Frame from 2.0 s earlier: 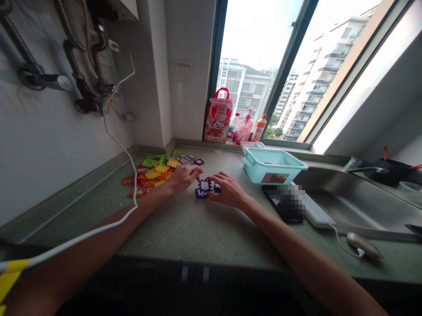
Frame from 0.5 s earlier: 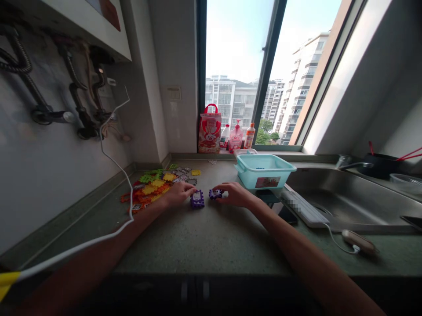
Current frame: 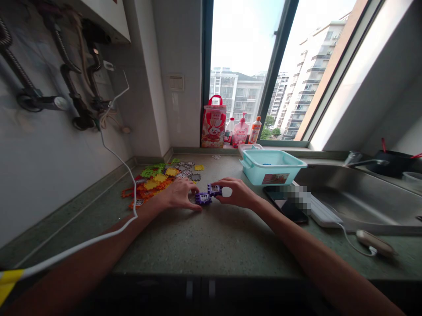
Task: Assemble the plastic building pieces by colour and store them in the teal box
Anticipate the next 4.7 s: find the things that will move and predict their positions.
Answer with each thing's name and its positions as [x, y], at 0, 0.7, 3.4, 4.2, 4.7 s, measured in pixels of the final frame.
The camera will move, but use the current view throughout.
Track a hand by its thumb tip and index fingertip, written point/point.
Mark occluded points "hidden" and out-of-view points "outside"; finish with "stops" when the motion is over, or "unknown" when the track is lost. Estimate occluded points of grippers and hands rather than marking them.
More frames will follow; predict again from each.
stack of purple building pieces: [214, 190] [207, 198] [272, 156] [268, 162] hidden
left hand: [201, 209]/[199, 195] [199, 208]/[200, 197] [173, 210]/[172, 208] [152, 163]/[146, 171] [144, 161]/[139, 170]
right hand: [218, 197]/[211, 186] [212, 204]/[206, 188] [272, 163]/[272, 160] [258, 167]/[258, 166] unknown

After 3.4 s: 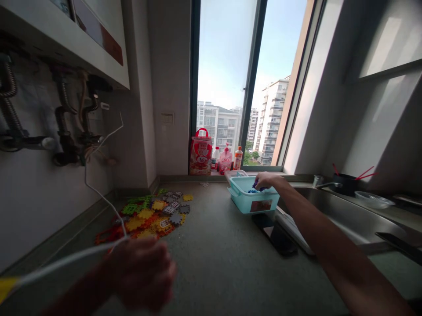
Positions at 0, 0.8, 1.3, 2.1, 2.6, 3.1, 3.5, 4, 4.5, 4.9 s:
purple building piece: hidden hidden hidden hidden hidden hidden [166, 196] [216, 202] hidden hidden
left hand: [165, 256]/[163, 254] [140, 199]/[133, 207] [131, 196]/[124, 206] [153, 210]/[155, 203] [159, 208]/[153, 203] [157, 209]/[156, 198] [166, 198]/[164, 197] [197, 230]/[193, 231] [188, 226]/[182, 233] [177, 218]/[171, 228]
right hand: [257, 190]/[257, 187] [245, 195]/[246, 194] unknown

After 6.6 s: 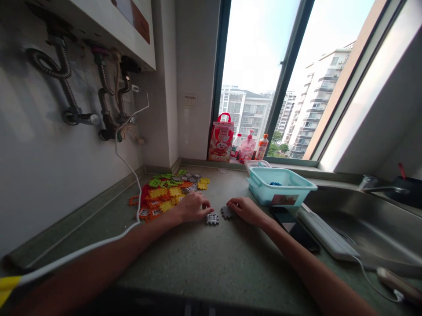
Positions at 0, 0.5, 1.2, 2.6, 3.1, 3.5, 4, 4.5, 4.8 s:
stack of grey building pieces: [212, 219] [211, 218] [225, 208] [223, 214] stops
grey building piece: hidden hidden [200, 202] [211, 223] [211, 223] [211, 223] [211, 223] [211, 223] [213, 226]
grey building piece: hidden hidden hidden [193, 197] [193, 195] [203, 206] [208, 213] [208, 219] [210, 220]
left hand: [213, 210]/[209, 210] [192, 201]/[192, 196] [200, 209]/[202, 199] [196, 203]/[196, 194] [198, 196]/[200, 194] [205, 198]/[206, 206] [219, 229]/[213, 213] [212, 234]/[211, 211] [207, 229]/[210, 216]
right hand: [229, 204]/[228, 208] [223, 215]/[219, 206] [226, 214]/[222, 205] [225, 221]/[216, 210] stops

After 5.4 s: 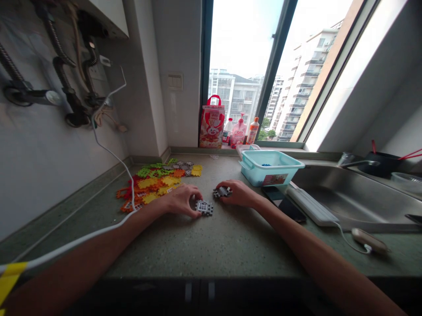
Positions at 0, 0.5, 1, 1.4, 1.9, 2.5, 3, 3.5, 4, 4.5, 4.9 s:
stack of grey building pieces: [222, 192] [209, 203] [207, 203] [206, 204] [206, 203] [206, 203] [205, 202] [207, 202] [200, 203] stops
grey building piece: hidden hidden hidden hidden hidden [211, 182] [204, 199] hidden hidden hidden hidden
grey building piece: hidden hidden hidden hidden hidden hidden [184, 179] [184, 179] [189, 180] [191, 177] [207, 189]
left hand: [199, 215]/[201, 204] [202, 219]/[204, 202] [189, 184]/[189, 175] [180, 177]/[179, 174] [178, 165]/[178, 166] [210, 186]/[208, 185] [203, 213]/[201, 199] [199, 213]/[199, 198] [192, 187]/[191, 184] [191, 178]/[190, 182] [203, 185]/[202, 190]
right hand: [222, 199]/[216, 190] [213, 211]/[205, 199] [207, 214]/[202, 200] [205, 216]/[201, 201] [208, 201]/[205, 184] [212, 191]/[209, 180] [211, 209]/[206, 200] [216, 212]/[208, 196] [211, 210]/[205, 195] [211, 197]/[206, 181] [210, 198]/[204, 182]

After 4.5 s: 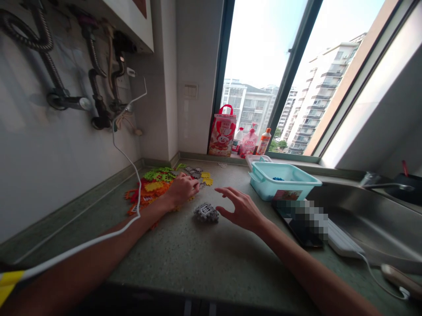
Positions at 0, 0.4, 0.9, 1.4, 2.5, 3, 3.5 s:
grey building piece: [199, 184] [216, 200] [208, 207] hidden hidden hidden hidden
left hand: [199, 186]/[197, 190] [212, 194]/[210, 199] [202, 227]/[196, 216] [201, 219]/[200, 208] [211, 227]/[211, 209] [212, 222]/[211, 208] [209, 224]/[210, 208]
right hand: [219, 208]/[215, 190] [218, 208]/[213, 192] [212, 215]/[206, 203] [213, 218]/[209, 203] [213, 218]/[211, 204] [213, 222]/[210, 204] [216, 224]/[211, 205]

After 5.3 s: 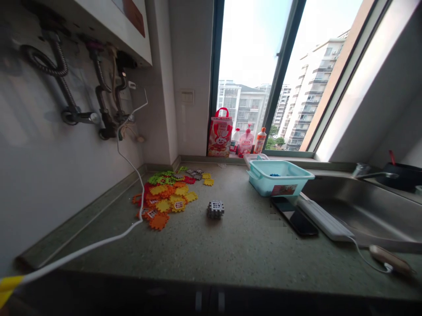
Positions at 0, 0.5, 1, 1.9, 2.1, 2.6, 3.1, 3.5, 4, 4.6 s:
stack of grey building pieces: [216, 209] [216, 209] [216, 209] [213, 214] [214, 214] [229, 192] [229, 194] [234, 192] [223, 209] [225, 210]
bunch of grey building pieces: [195, 174] [195, 174] [195, 174] [195, 174] [198, 174] [207, 182] [216, 190] [228, 205] [211, 210] [210, 214]
yellow building piece: [208, 182] [208, 182] [208, 182] [208, 182] [208, 182] [216, 184] [225, 184] stops

